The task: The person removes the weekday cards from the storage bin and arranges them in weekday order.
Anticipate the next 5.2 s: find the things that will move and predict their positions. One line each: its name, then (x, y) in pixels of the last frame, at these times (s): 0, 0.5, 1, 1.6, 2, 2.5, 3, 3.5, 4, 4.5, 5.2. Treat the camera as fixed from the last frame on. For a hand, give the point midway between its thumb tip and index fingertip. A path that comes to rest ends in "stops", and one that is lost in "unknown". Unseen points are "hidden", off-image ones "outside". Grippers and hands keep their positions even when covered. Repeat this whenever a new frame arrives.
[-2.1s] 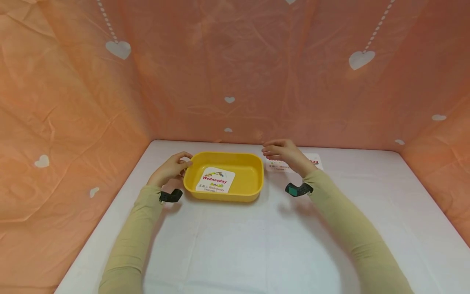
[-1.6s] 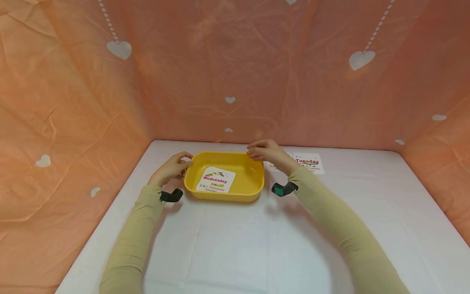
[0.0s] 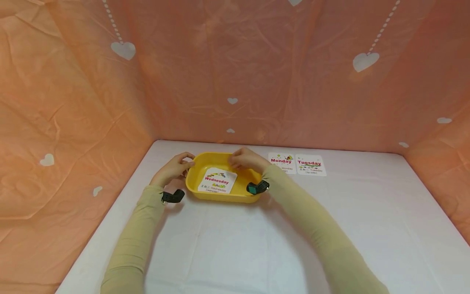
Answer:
white Wednesday card: (217, 180) (217, 180) (215, 182) (216, 181) (216, 180) (215, 178) (215, 177) (217, 175) (219, 173) (222, 172) (226, 170)
right hand: (226, 163) (226, 169) (224, 171) (223, 175) (223, 174) (222, 173) (222, 172) (225, 169) (227, 166) (230, 164) (234, 161)

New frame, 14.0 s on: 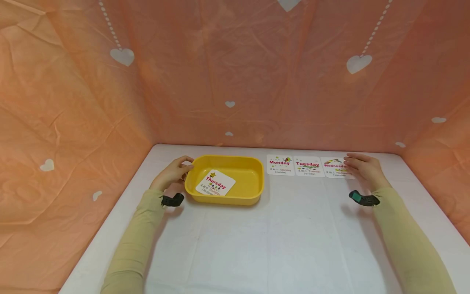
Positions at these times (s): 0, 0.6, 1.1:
right hand: (341, 156) (320, 152) (295, 147)

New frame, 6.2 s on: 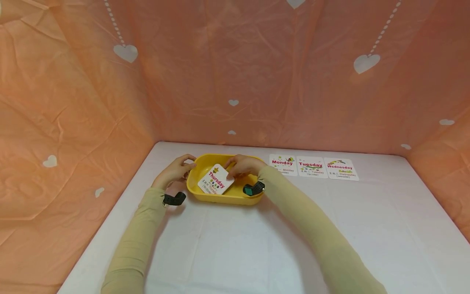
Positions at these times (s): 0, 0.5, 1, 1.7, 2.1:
white Thursday card: (217, 180) (217, 180) (217, 179) (221, 175) (228, 169)
right hand: (222, 175) (223, 175) (223, 173) (229, 167) (236, 159)

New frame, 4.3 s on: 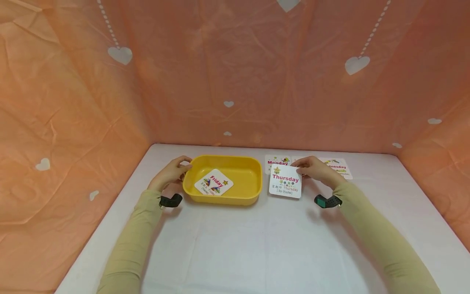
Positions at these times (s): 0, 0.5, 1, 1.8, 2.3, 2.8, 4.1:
white Thursday card: (285, 180) (282, 187) stops
right hand: (291, 169) (287, 176) (286, 179) (285, 179) (285, 180) (286, 180) (270, 156)

